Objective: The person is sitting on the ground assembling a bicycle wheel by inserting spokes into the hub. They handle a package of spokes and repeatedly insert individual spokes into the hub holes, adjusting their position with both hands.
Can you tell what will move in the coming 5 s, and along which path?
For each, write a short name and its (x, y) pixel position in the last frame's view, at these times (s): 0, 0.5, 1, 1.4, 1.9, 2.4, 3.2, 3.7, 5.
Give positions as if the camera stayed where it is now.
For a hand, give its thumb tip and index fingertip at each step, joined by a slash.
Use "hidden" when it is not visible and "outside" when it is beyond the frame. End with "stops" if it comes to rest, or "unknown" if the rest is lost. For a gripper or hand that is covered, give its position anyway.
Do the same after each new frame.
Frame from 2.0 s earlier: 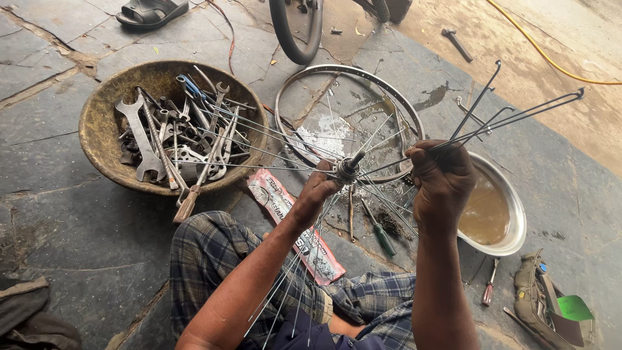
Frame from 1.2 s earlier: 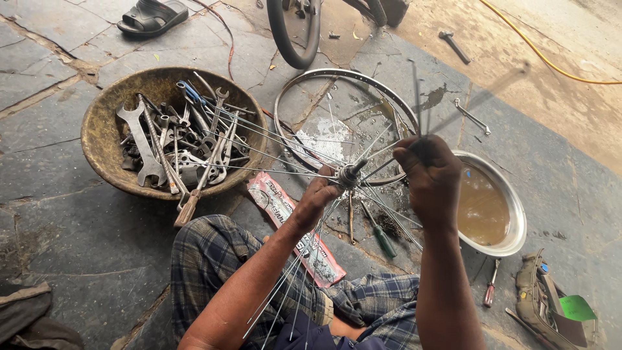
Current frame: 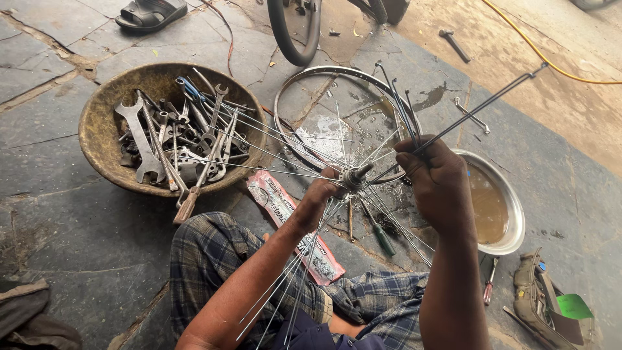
small bunch of steel spokes: (428, 144) (434, 139) (423, 152) (402, 153) (396, 164) (440, 180) (482, 211) (451, 181) (428, 178)
left hand: (336, 192)/(346, 182) (338, 189)/(350, 183) (332, 184)/(340, 177) (335, 187)/(340, 180) (328, 183)/(340, 176) (329, 184)/(342, 188) (330, 185)/(340, 171) (331, 185)/(340, 170) (335, 184)/(347, 174)
right hand: (400, 156)/(399, 150) (407, 145)/(408, 143) (395, 158)/(394, 155) (380, 165)/(378, 159) (393, 173)/(390, 169) (431, 170)/(423, 164) (461, 204)/(468, 193) (405, 191)/(410, 186) (391, 185)/(396, 179)

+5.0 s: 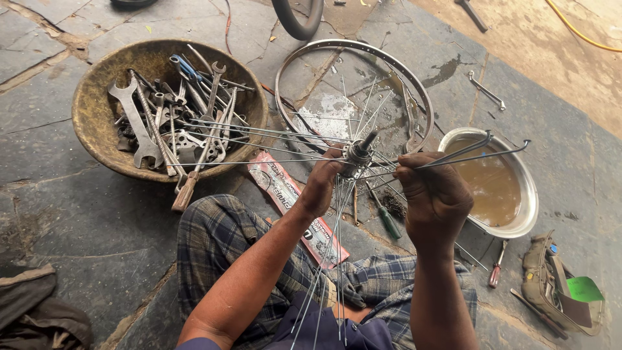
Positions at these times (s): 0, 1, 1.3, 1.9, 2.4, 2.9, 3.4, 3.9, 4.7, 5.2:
small bunch of steel spokes: (442, 161) (399, 166) (472, 160) (499, 170) (494, 165) (494, 160) (499, 157) (501, 166) (497, 153) (492, 147)
left hand: (341, 165)/(354, 154) (343, 167)/(357, 159) (345, 169)/(359, 165) (345, 172)/(360, 165) (344, 170)/(357, 165) (343, 168)/(352, 162) (346, 164)/(357, 162) (349, 164)/(360, 160) (351, 168)/(365, 165) (351, 165)/(366, 165)
right hand: (401, 169)/(407, 162) (388, 176)/(387, 166) (443, 161)/(447, 158) (466, 169)/(471, 163) (467, 164)/(468, 157) (468, 162)/(473, 154) (474, 161)/(485, 151) (467, 171)/(472, 163) (469, 150)/(472, 145) (464, 146)/(469, 135)

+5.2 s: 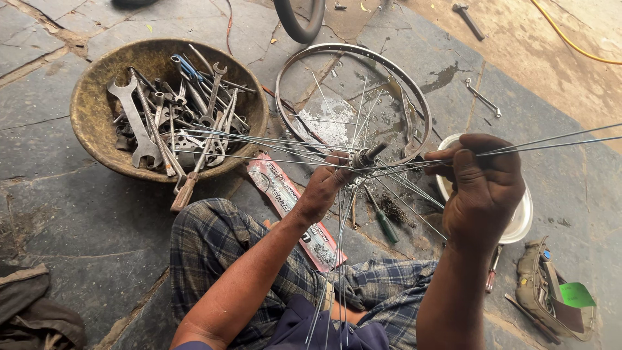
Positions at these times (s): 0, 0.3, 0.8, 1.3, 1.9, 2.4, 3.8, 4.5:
small bunch of steel spokes: (491, 153) (490, 148) (483, 130) (475, 114) (490, 115) (489, 115) (466, 117) hidden
right hand: (463, 151)/(468, 140) (458, 149)/(461, 140) (453, 135)/(455, 122) (431, 128)/(436, 115) (443, 129)/(447, 116) (441, 130)/(445, 117) (418, 138)/(420, 125) (380, 156)/(384, 134)

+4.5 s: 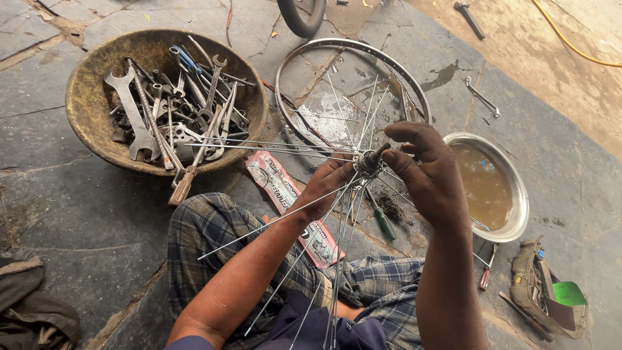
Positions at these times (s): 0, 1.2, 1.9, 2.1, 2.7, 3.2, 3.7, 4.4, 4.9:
bicycle wheel hub with spokes: (367, 163) (369, 154) (310, 124) (308, 125) (311, 121) (313, 125) (303, 118) (291, 109) (294, 111)
orange and white spoke packet: (294, 209) (294, 209) (289, 222) (293, 219) (345, 240) (350, 243) (361, 228) (416, 241) (400, 237)
left hand: (355, 164)/(368, 165) (358, 166)/(363, 157) (312, 144)/(305, 123) (310, 145)/(303, 126) (313, 143)/(308, 123) (315, 145)/(310, 128) (305, 137)/(302, 121) (296, 129)/(296, 117) (297, 130)/(296, 116)
right hand: (384, 154)/(388, 132) (387, 154)/(382, 136) (307, 256)/(324, 235) (311, 244)/(323, 235) (327, 226)/(327, 224) (321, 236)/(322, 225) (354, 224)/(357, 216) (446, 242)/(443, 237) (400, 244)/(402, 237)

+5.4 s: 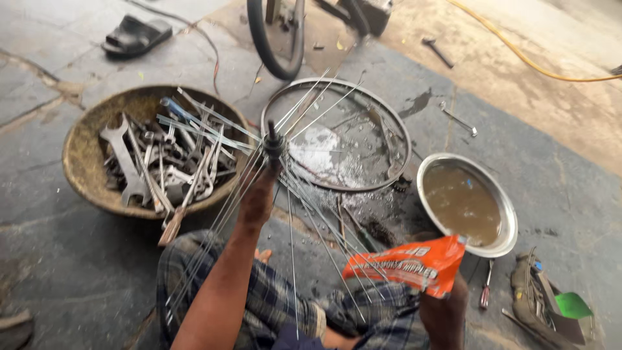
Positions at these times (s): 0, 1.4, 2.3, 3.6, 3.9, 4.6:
bicycle wheel hub with spokes: (274, 145) (272, 155) hidden hidden hidden (277, 170)
orange and white spoke packet: (408, 264) (376, 275) (349, 315) (353, 310) (379, 302) (372, 293)
bundle of steel spokes: hidden hidden (485, 313) outside (463, 320) (493, 284)
left hand: (273, 160)/(275, 146) (277, 175)/(278, 159) unknown
right hand: (419, 263)/(418, 253) (454, 252)/(449, 247) (504, 299)/(494, 290) outside/(381, 340) (437, 318)/(436, 309) (482, 292)/(478, 301)

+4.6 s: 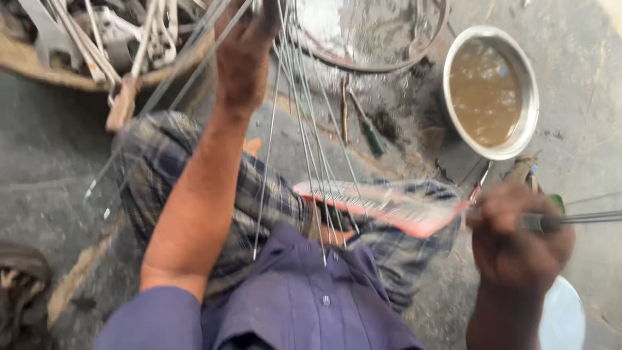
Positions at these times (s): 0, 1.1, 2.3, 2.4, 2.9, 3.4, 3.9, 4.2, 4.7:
bicycle wheel hub with spokes: (267, 8) hidden hidden hidden hidden hidden hidden hidden outside
orange and white spoke packet: (381, 204) (394, 203) (428, 209) (412, 197) (386, 185) stops
bundle of steel spokes: (554, 220) (608, 252) (594, 251) (520, 234) (476, 228) (442, 224) (526, 266) (434, 219) (330, 165)
right hand: (535, 227)/(520, 233) (594, 242)/(572, 236) (562, 239)/(559, 241) (500, 221)/(499, 220) (396, 212)/(400, 210) (430, 216)/(420, 219) (517, 245)/(508, 251) (413, 210)/(417, 212) (335, 171)/(339, 170)

